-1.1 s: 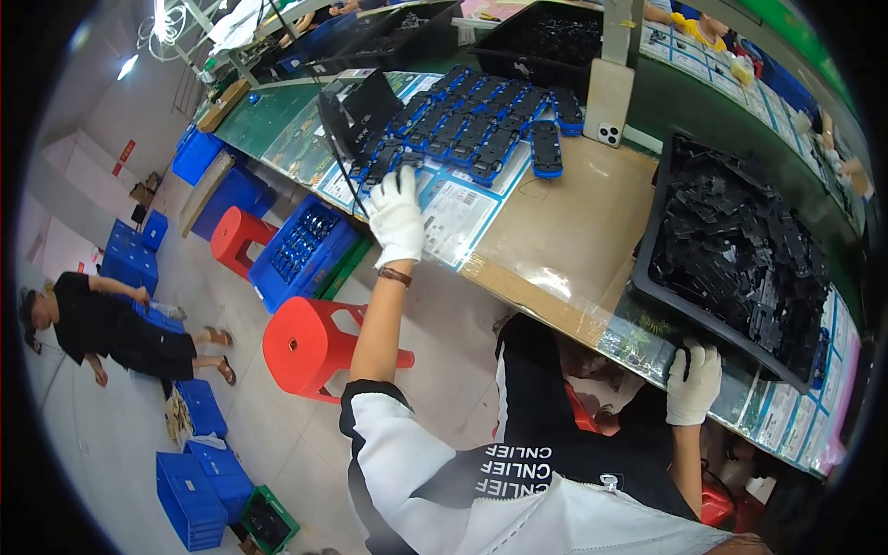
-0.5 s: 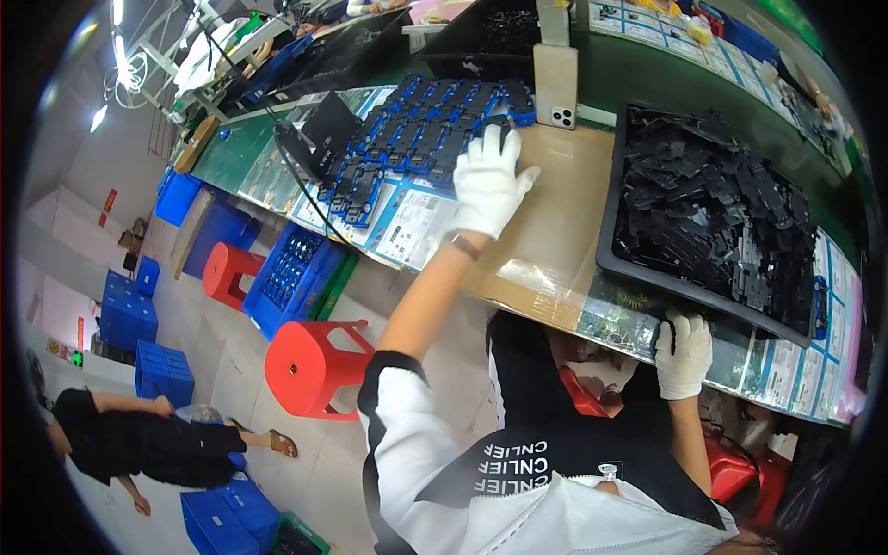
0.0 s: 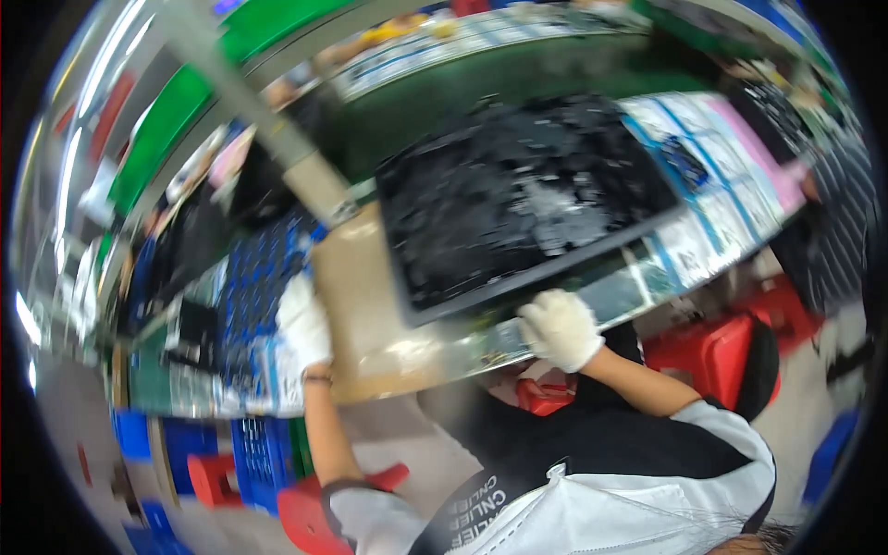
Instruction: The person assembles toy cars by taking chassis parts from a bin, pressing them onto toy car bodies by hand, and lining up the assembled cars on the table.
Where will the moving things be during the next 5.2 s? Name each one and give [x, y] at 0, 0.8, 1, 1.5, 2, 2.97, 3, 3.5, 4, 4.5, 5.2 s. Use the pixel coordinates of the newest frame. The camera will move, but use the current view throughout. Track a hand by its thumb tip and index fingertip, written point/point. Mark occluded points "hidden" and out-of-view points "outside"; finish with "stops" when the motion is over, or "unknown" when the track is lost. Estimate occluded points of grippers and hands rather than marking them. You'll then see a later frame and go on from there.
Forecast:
blue toy car body: [683, 162] [683, 162] [683, 162] [690, 156] [576, 312] [524, 354] [524, 354] [529, 359] [518, 352] [506, 349] [485, 362]
black chassis plate: hidden hidden hidden hidden hidden [569, 76] [564, 80] [521, 131] [554, 183] [507, 353] [484, 364]
left hand: [312, 295]/[304, 278] [406, 361]/[380, 339] [396, 346]/[369, 325] [408, 359]/[379, 338] [511, 331]/[542, 270] [453, 356]/[497, 316] [453, 357]/[498, 316] [464, 355]/[511, 321] [451, 355]/[492, 314] [454, 360]/[488, 315] [460, 353]/[450, 329]
right hand: [525, 324]/[529, 315] [572, 312]/[568, 306] [668, 246]/[673, 235] [682, 174]/[703, 145] [596, 357]/[575, 269] [589, 82]/[589, 86] [589, 78]/[588, 82] [517, 145]/[511, 125] [564, 209]/[569, 173] [532, 374]/[519, 337] [526, 384]/[517, 335]

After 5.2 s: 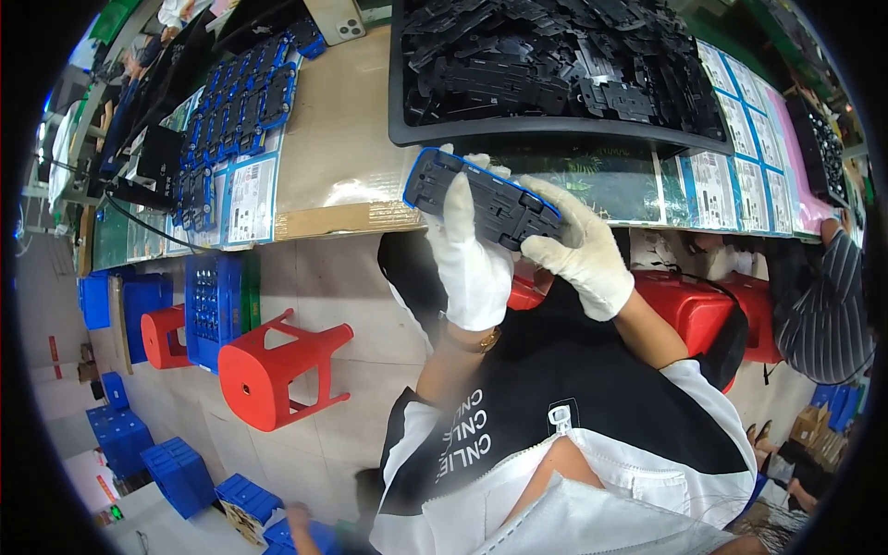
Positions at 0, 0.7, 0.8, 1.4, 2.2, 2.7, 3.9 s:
blue toy car body: [484, 203] [461, 205] [458, 203] [225, 198] [217, 180] hidden hidden
black chassis plate: [484, 203] [461, 205] [458, 203] [225, 196] [216, 178] hidden hidden
left hand: [455, 181]/[448, 155] [440, 196]/[444, 175] [449, 208]/[449, 183] [217, 203]/[217, 207] [261, 180]/[229, 174] [560, 265]/[564, 259] [499, 252]/[512, 240]
right hand: [524, 247]/[521, 191] [512, 228]/[496, 194] [506, 230]/[493, 195] [536, 191]/[526, 178] [536, 205]/[530, 194] [491, 281]/[490, 273] [513, 225]/[503, 232]

